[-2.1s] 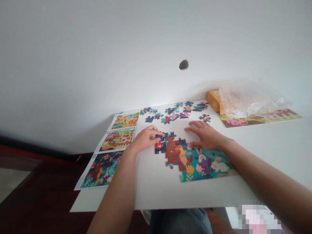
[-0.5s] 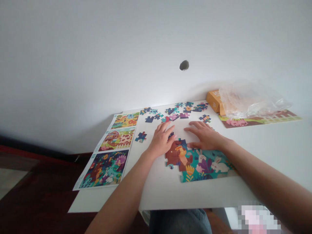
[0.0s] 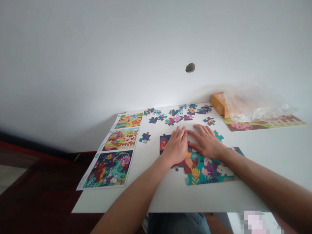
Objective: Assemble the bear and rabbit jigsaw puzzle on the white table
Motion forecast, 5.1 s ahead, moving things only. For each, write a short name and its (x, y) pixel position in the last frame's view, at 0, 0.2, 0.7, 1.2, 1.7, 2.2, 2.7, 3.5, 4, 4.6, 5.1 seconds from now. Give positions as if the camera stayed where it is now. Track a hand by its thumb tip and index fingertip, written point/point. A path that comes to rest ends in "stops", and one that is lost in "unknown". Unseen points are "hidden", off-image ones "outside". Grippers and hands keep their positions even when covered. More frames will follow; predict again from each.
red and teal puzzle piece: (170, 122) (170, 122) (170, 122) (170, 122) (170, 122) (170, 122) (170, 122) (166, 125) (166, 126) (163, 122) (167, 127)
left hand: (186, 143)/(188, 131) (189, 144)/(191, 132) (173, 137)/(181, 141) (169, 140)/(176, 146) (170, 140)/(178, 145) (159, 133)/(165, 135) (161, 133)/(166, 134) (169, 129)/(169, 125) (168, 130)/(167, 123) (161, 122)/(162, 124) (167, 122)/(166, 125)
right hand: (190, 143)/(187, 131) (193, 139)/(188, 130) (194, 133)/(195, 133) (202, 157)/(206, 150) (203, 155)/(207, 150) (204, 155)/(208, 150) stops

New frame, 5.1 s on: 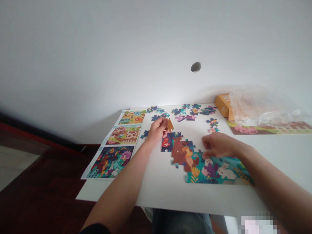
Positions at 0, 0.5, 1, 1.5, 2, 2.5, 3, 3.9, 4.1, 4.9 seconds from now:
red and teal puzzle piece: (169, 125) (175, 143) (176, 154) (172, 156) (168, 159) (167, 159) (168, 159) hidden hidden (164, 150)
left hand: (169, 121)/(168, 124) (175, 136)/(176, 135) (175, 148)/(180, 142) (169, 132)/(173, 132) (170, 133)/(174, 133) (170, 132)/(174, 133) (171, 133)/(174, 133) (184, 143)/(185, 129) (184, 144)/(185, 128) (163, 126)/(164, 122)
right hand: (205, 156)/(209, 150) (205, 154)/(209, 148) (205, 155)/(209, 148) (195, 157)/(188, 150) (186, 184)/(171, 167) (185, 187)/(170, 166) (188, 181)/(174, 160) (185, 157)/(182, 132) (185, 157)/(182, 132) unknown

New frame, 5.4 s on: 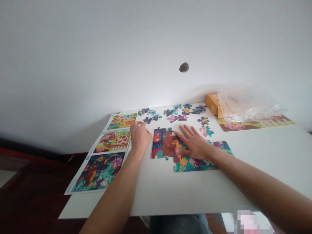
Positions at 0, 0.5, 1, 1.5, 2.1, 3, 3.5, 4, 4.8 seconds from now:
dark blue knobbed puzzle piece: (144, 134) (149, 131) (148, 129) (172, 137) (175, 139) (170, 159) (170, 165) (172, 163) (188, 137)
left hand: (145, 131)/(146, 124) (150, 132)/(149, 133) (150, 130)/(147, 126) (174, 143)/(174, 135) (171, 134)/(171, 138) (167, 134)/(171, 135) stops

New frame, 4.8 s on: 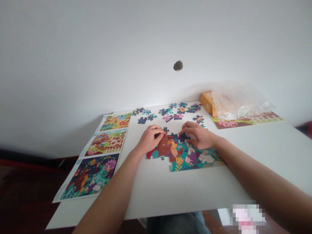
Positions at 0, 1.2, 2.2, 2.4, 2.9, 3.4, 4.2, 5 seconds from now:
dark blue knobbed puzzle piece: (184, 136) (186, 126) (184, 126) stops
navy edge puzzle piece: (142, 120) (145, 121) (143, 123) (144, 123) (151, 123) (143, 125) (144, 128) (150, 126)
left hand: (163, 134)/(166, 134) (148, 128)/(146, 123) (144, 127)/(142, 117) (144, 127)/(146, 118) (150, 126)/(149, 118) (142, 123)/(143, 120) (141, 129)/(147, 125) (154, 129)/(154, 124)
right hand: (188, 141)/(180, 136) (188, 128)/(184, 127) (189, 128)/(184, 127) (189, 128)/(184, 127) (189, 128)/(184, 122) (189, 130)/(188, 118) (188, 131)/(186, 120) (187, 130)/(184, 125)

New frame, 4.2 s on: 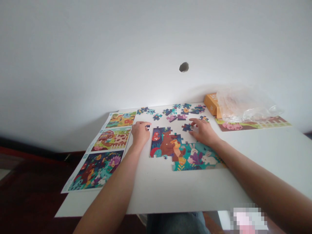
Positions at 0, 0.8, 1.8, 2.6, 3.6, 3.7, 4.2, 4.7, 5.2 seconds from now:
navy edge puzzle piece: (148, 127) (154, 125) (155, 127) (151, 126) stops
teal leafy corner puzzle piece: (151, 111) (151, 111) (151, 111) (151, 111) (152, 112) (152, 112) (146, 128) (155, 163) (155, 166)
left hand: (145, 128)/(151, 124) (157, 128)/(158, 123) (158, 129)/(160, 124) (152, 123)/(155, 121) (153, 116)/(154, 111) (152, 115)/(152, 110) (146, 130)/(143, 125) (153, 167)/(156, 156) (156, 171)/(161, 163)
right hand: (191, 131)/(189, 121) (191, 131)/(187, 125) stops

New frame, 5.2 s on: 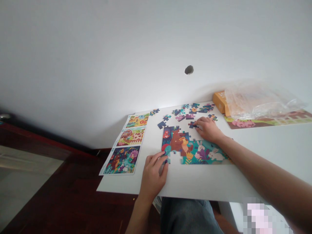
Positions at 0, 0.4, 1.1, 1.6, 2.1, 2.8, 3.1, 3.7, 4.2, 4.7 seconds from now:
teal and navy patterned puzzle piece: (185, 106) (185, 106) (185, 106) (185, 106) (185, 106) (185, 106) (185, 106) (187, 107) (185, 132) (178, 141)
left hand: (166, 164)/(171, 157) (165, 165)/(170, 156) (162, 124)/(164, 121) (174, 125)/(177, 124) (177, 126)/(179, 125) (175, 124)/(178, 122) (175, 124)/(178, 123) (175, 124)/(178, 122) (177, 128)/(180, 126) (178, 131)/(179, 133)
right hand: (197, 128)/(194, 125) (197, 128)/(194, 125) (197, 127)/(194, 125) (190, 137)/(188, 135) (194, 130)/(190, 124) (193, 119)/(194, 119) (188, 109)/(187, 107) (187, 108)/(189, 106) (186, 132)/(186, 131) (185, 143)/(179, 134)

